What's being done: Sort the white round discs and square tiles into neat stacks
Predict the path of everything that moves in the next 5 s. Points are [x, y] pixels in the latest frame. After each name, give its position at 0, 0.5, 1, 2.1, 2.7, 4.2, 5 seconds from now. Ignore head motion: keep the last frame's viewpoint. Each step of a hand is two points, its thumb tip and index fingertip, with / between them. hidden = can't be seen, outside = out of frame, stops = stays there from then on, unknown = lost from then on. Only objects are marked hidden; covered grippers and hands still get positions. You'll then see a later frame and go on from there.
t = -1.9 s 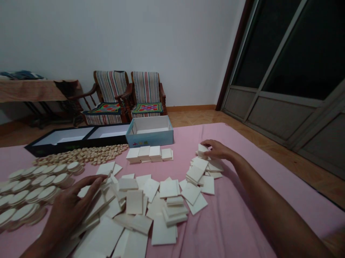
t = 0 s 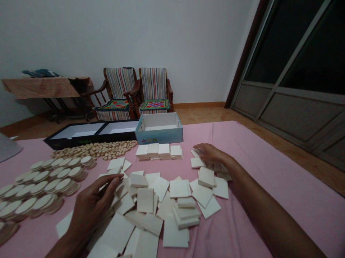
white square tile: [195, 153] [195, 153] [176, 148] [174, 146] [175, 149] stops
white square tile: [197, 163] [197, 163] [197, 163] hidden hidden [187, 153] [185, 153]
right hand: [203, 155]/[194, 148] [201, 160]/[193, 151] [176, 153]/[175, 145] [171, 145]/[178, 143] [185, 150]/[182, 146] [197, 155]/[191, 151] [192, 159]/[188, 147]

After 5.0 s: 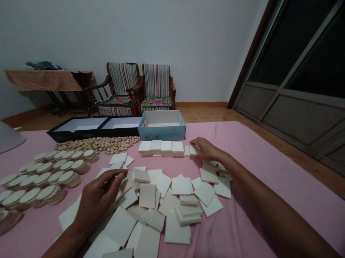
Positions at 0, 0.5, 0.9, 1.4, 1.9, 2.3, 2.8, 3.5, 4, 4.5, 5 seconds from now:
white square tile: [209, 175] [209, 175] [206, 174] [189, 145] [189, 148] [189, 148] hidden hidden hidden hidden hidden
white square tile: hidden hidden hidden hidden [209, 162] [207, 153] [189, 145] [188, 145] hidden hidden hidden
white square tile: hidden hidden hidden hidden hidden hidden [209, 165] [208, 163] [188, 145] stops
left hand: [124, 178]/[125, 173] [123, 178]/[125, 173] [123, 178]/[125, 173] [123, 178]/[125, 173] [116, 172]/[120, 170] [126, 172]/[129, 171] [129, 172]/[131, 175] [128, 173]/[129, 173] stops
right hand: [194, 157]/[190, 145] [208, 172]/[201, 163] [213, 183]/[204, 172] [187, 144]/[192, 144] [218, 167]/[206, 158] [210, 159]/[204, 150] [187, 143]/[193, 144] [213, 165]/[203, 158] [194, 141]/[193, 139] [188, 160]/[182, 137] [189, 158]/[182, 140]

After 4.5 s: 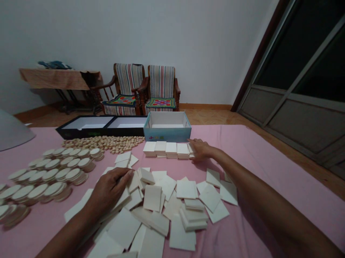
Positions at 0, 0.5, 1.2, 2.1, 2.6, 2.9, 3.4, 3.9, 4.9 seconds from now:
white square tile: hidden hidden hidden hidden hidden hidden [219, 157] [207, 145] [194, 148]
right hand: [193, 162]/[187, 139] [193, 160]/[187, 142] [203, 160]/[198, 146] [192, 157]/[186, 138] [193, 158]/[187, 139] [193, 159]/[187, 140] [222, 162]/[214, 150] [205, 149]/[206, 142] [237, 174]/[229, 162]

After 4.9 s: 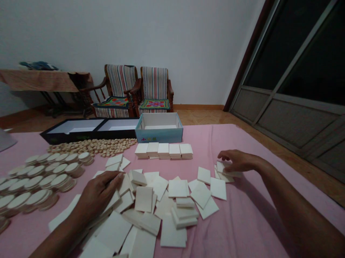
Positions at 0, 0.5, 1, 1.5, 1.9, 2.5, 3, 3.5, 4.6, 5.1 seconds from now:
white square tile: [222, 167] [215, 164] [204, 169] [210, 148] [234, 153] [201, 146] [195, 152] [194, 153] [194, 153] hidden
white square tile: hidden hidden hidden hidden hidden [201, 174] [201, 174] [201, 174] [200, 154] [196, 153]
right hand: [227, 171]/[219, 161] [217, 172]/[214, 163] [203, 178]/[200, 168] [206, 150]/[211, 146] [231, 154]/[233, 154] [199, 146]/[204, 150] [199, 157]/[194, 146] [201, 156]/[196, 147] [198, 161]/[199, 150] [201, 160]/[195, 145]

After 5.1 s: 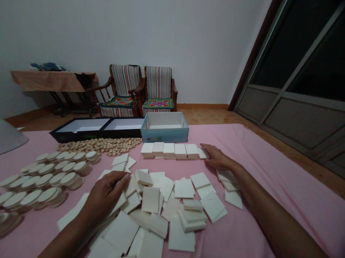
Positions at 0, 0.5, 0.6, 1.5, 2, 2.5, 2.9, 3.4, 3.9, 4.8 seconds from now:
white square tile: [200, 181] [200, 181] [200, 181] [205, 149] [202, 151] [198, 149] [197, 149] [204, 153] [204, 153] hidden
white square tile: hidden hidden hidden hidden hidden [224, 175] [224, 175] [224, 175] [214, 156] [203, 151]
right hand: [207, 160]/[201, 145] [205, 160]/[200, 145] [207, 157]/[202, 148] [204, 149]/[207, 149] [198, 157]/[192, 141] [193, 157]/[188, 141] [192, 157]/[188, 141] [219, 170]/[210, 162] [214, 162]/[211, 153] [203, 160]/[198, 143]

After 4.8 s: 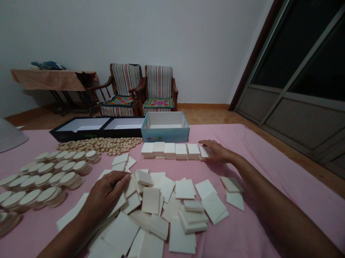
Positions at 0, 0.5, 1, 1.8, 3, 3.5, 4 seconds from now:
white square tile: [205, 188] [205, 188] [205, 188] [209, 175] [204, 150] [204, 150] hidden
white square tile: [232, 184] [232, 184] hidden hidden [229, 182] [216, 154] [204, 149]
right hand: [203, 160]/[199, 143] [215, 180]/[207, 175] [219, 192]/[201, 185] [220, 183]/[201, 171] [226, 183]/[230, 177] [219, 161]/[210, 146] [208, 158]/[199, 140]

